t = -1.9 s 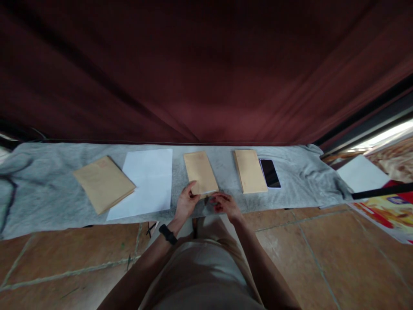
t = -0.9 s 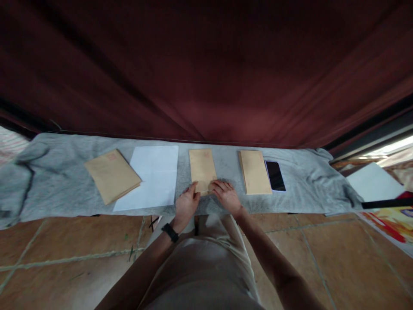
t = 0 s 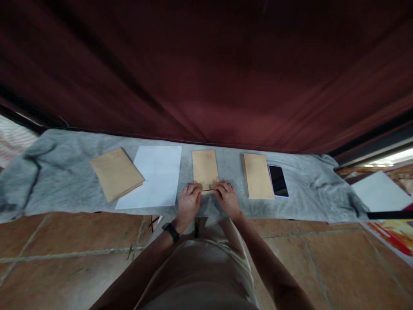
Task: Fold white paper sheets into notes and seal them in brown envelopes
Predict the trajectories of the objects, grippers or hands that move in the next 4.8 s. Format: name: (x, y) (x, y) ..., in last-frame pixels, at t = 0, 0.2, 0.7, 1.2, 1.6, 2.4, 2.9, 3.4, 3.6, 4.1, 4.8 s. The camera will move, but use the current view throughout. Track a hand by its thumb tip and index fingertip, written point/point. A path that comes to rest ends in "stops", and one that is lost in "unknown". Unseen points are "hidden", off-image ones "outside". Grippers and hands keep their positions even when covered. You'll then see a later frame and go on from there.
brown envelope: (205, 171) (205, 170) (206, 170) (206, 170) (206, 170) (206, 172) (212, 165) (213, 171) (211, 174) stops
left hand: (199, 193)/(203, 192) (200, 196)/(205, 191) (200, 206)/(206, 193) (203, 207)/(204, 194) (202, 205)/(205, 193) (197, 196)/(198, 184) (214, 190)/(211, 178) (208, 191)/(204, 182) (203, 192)/(201, 182) (204, 197)/(207, 188) (206, 210)/(205, 196)
right hand: (216, 191)/(213, 190) (216, 191)/(213, 190) (202, 205)/(202, 191) (209, 204)/(209, 191) (207, 203)/(206, 191) (215, 200)/(216, 188) (218, 191)/(214, 186) (211, 192)/(210, 196) (212, 196)/(208, 198) (208, 206)/(205, 194) (221, 204)/(220, 192)

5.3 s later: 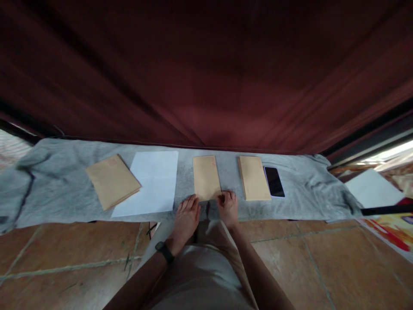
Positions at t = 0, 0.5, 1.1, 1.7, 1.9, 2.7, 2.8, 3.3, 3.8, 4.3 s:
brown envelope: (206, 177) (206, 178) (213, 177) (255, 175) stops
left hand: (199, 208)/(201, 200) (196, 200)/(195, 192) (212, 199)/(210, 195) (216, 203)/(214, 201) (215, 203)/(214, 202) (214, 204)/(214, 204) (214, 204)/(214, 204) (208, 204)/(209, 204) (160, 196)/(158, 188) (169, 210)/(164, 197)
right hand: (220, 198)/(220, 195) (217, 197)/(218, 195) (222, 201)/(224, 205) (261, 194)/(263, 201) (261, 194)/(263, 201) (260, 193)/(258, 200) (260, 193)/(258, 200) (259, 197)/(257, 203) (237, 200)/(236, 205) (218, 200)/(217, 204)

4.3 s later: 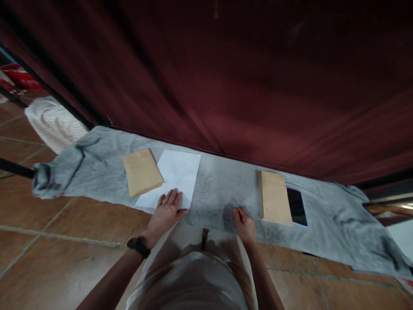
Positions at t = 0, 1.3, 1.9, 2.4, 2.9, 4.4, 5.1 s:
white paper sheet: (173, 180) (227, 202) (224, 192) stops
left hand: (185, 210)/(182, 196) (210, 237)/(218, 236) (232, 236)/(237, 235) (205, 200)/(201, 188) (206, 208)/(202, 195) (208, 175)/(205, 168) (225, 179)/(224, 171)
right hand: (234, 211)/(232, 215) (243, 209)/(241, 207) (244, 186)/(244, 183) (240, 187)/(242, 185) (240, 191)/(244, 183) (227, 190)/(228, 180) (227, 181)/(226, 172)

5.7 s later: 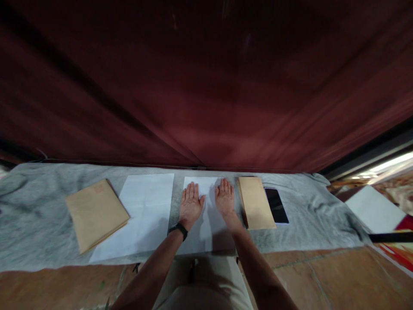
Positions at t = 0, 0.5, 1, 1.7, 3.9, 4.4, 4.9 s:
left hand: (203, 196)/(196, 185) (200, 197)/(196, 186) (201, 239)/(202, 223) (203, 251)/(209, 235) unknown
right hand: (216, 190)/(219, 181) (213, 226)/(216, 211) (215, 226)/(218, 211) (225, 208)/(227, 198) (206, 213)/(208, 200) stops

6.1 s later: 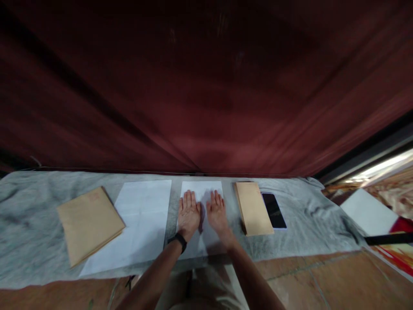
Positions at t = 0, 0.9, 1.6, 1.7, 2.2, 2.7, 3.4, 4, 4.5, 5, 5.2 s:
white paper sheet: (201, 216) (201, 216) (201, 216) (201, 216) (201, 216) (203, 215) (203, 221) (203, 217) (202, 212) (202, 210) (202, 208)
left hand: (197, 205)/(193, 193) (198, 246)/(196, 227) (199, 253)/(202, 234) (198, 255)/(197, 235) (192, 257)/(207, 243) (189, 254)/(205, 241) (175, 249)/(185, 247) (182, 239)/(184, 236) (182, 223)/(181, 226) (183, 218)/(180, 224) (183, 212)/(180, 220)
right hand: (210, 204)/(213, 193) (212, 230)/(214, 216) (205, 240)/(204, 225) (209, 241)/(209, 225) (216, 245)/(217, 228) (219, 255)/(212, 241) (229, 247)/(221, 242) (228, 234)/(224, 232) (226, 215)/(224, 222) (226, 212)/(224, 219) (225, 209)/(224, 212)

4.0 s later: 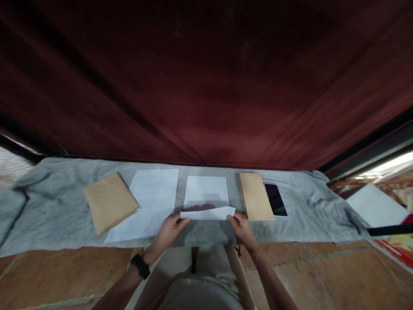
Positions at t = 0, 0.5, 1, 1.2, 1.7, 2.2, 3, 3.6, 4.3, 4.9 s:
white paper sheet: (207, 201) (207, 197) (207, 196) (206, 194) (206, 192) stops
left hand: (189, 219)/(190, 217) (189, 205)/(187, 208) (190, 201)/(187, 207) (189, 196)/(187, 203) (188, 193)/(187, 195) (188, 188)/(187, 190) (189, 187)/(186, 188) (189, 187)/(185, 187) (203, 197)/(205, 188) (203, 196)/(202, 185)
right hand: (230, 217)/(227, 216) (229, 201)/(227, 208) (229, 198)/(227, 205) (228, 196)/(227, 199) (227, 192)/(227, 196) (226, 187)/(229, 191) (223, 187)/(226, 183) (207, 197)/(208, 187) (209, 196)/(209, 188) (211, 189)/(213, 180)

